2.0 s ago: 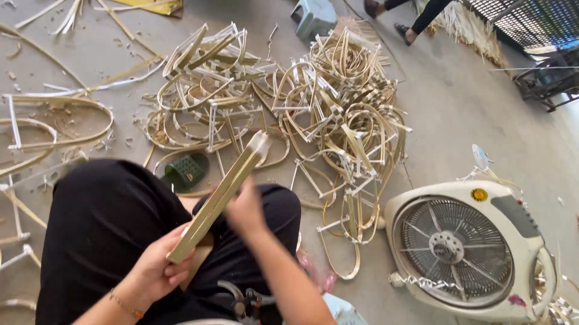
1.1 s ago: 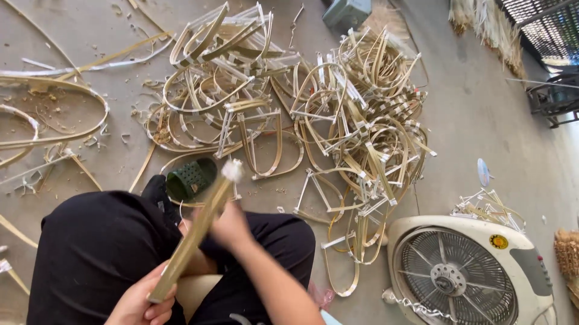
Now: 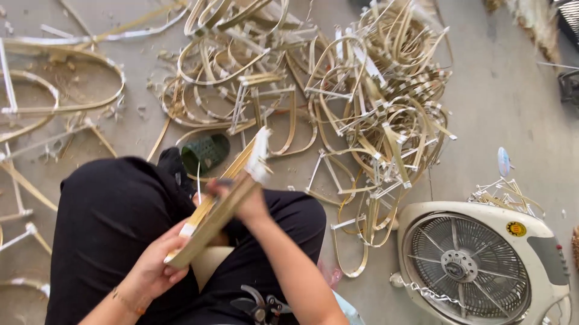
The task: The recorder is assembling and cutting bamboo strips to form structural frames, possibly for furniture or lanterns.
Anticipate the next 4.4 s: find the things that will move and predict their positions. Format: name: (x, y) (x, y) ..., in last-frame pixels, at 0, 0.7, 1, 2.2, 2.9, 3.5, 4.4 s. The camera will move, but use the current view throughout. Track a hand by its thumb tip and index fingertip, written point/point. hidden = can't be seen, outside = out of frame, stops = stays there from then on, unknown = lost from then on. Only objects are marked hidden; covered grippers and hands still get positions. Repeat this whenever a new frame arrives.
U-shaped bamboo frame with white crossbar: (220, 199) (227, 146) (240, 198) (224, 192) (221, 196) (218, 183) (230, 216)
small dark hand tool: (220, 188) (239, 225) (231, 199) hidden hidden hidden (224, 206)
left hand: (188, 238)/(202, 220) (182, 197)/(162, 171) (194, 219)/(205, 202) (193, 242)/(206, 224) (198, 238)/(212, 217) (199, 235)/(211, 212) (203, 232)/(213, 213)
right hand: (215, 180)/(224, 170) (234, 215)/(228, 208) (230, 200)/(228, 203) (242, 155)/(246, 156) (212, 201)/(213, 195) (210, 198)/(225, 171) (217, 201)/(219, 196)

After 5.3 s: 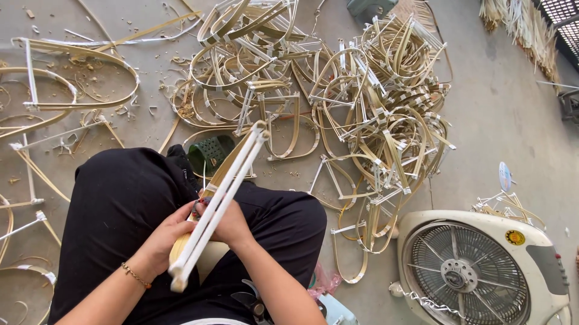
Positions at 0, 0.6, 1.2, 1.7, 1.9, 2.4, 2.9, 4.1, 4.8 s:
U-shaped bamboo frame with white crossbar: (215, 206) (210, 241) (243, 173) (233, 217) (238, 229) (246, 231) (235, 226) (232, 209) (235, 228)
small dark hand tool: (203, 208) (219, 190) (321, 256) hidden hidden hidden hidden hidden hidden
left hand: (198, 223)/(207, 203) (201, 222)/(212, 203) (188, 136)/(194, 107) (198, 207)/(210, 180) (222, 241)/(230, 196) (231, 227)/(235, 208) (218, 223)/(221, 200) (216, 154)/(223, 130) (210, 153)/(214, 144)
right hand: (201, 203)/(206, 195) (214, 191)/(223, 184) (317, 252)/(320, 249) (311, 217)/(300, 184) (279, 224)/(270, 204) (280, 232)/(273, 210) (270, 226)/(265, 205) (296, 174)/(283, 161) (293, 175)/(283, 152)

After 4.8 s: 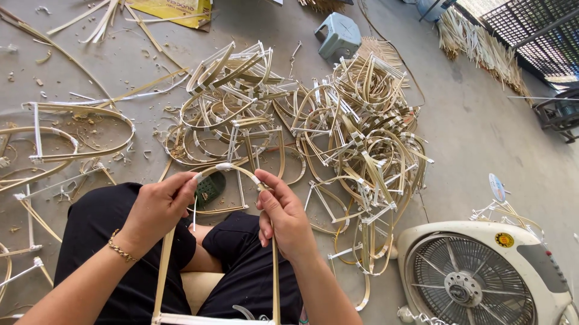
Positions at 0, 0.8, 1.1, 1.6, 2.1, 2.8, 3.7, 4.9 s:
U-shaped bamboo frame with white crossbar: (220, 248) (231, 175) (230, 180) (213, 205) (210, 238) (152, 235) (217, 292) hidden
red-handled pruning shears: (252, 317) (252, 317) (252, 317) (252, 317) (252, 317) (252, 317) (274, 276) (267, 309)
left hand: (194, 183)/(199, 175) (182, 196)/(186, 166) (181, 196)/(191, 180) (201, 226)/(207, 190) (258, 250)/(268, 244) (229, 195)/(239, 204) (231, 259)/(235, 259) unknown
right hand: (267, 192)/(258, 174) (281, 214)/(272, 197) (280, 221)/(274, 202) (265, 213)/(255, 207) (258, 225)/(242, 223) outside/(291, 303) (278, 301)/(281, 281) (270, 236)/(270, 222)

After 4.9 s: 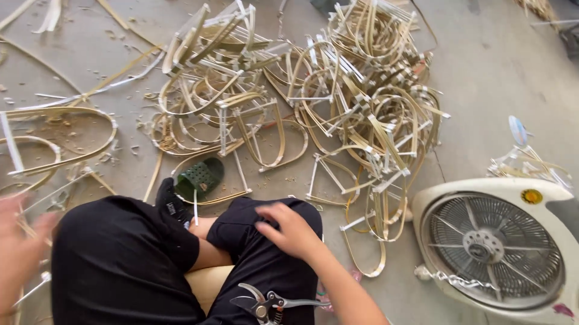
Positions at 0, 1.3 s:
right hand: (259, 229)/(259, 212) (233, 213)/(238, 202)

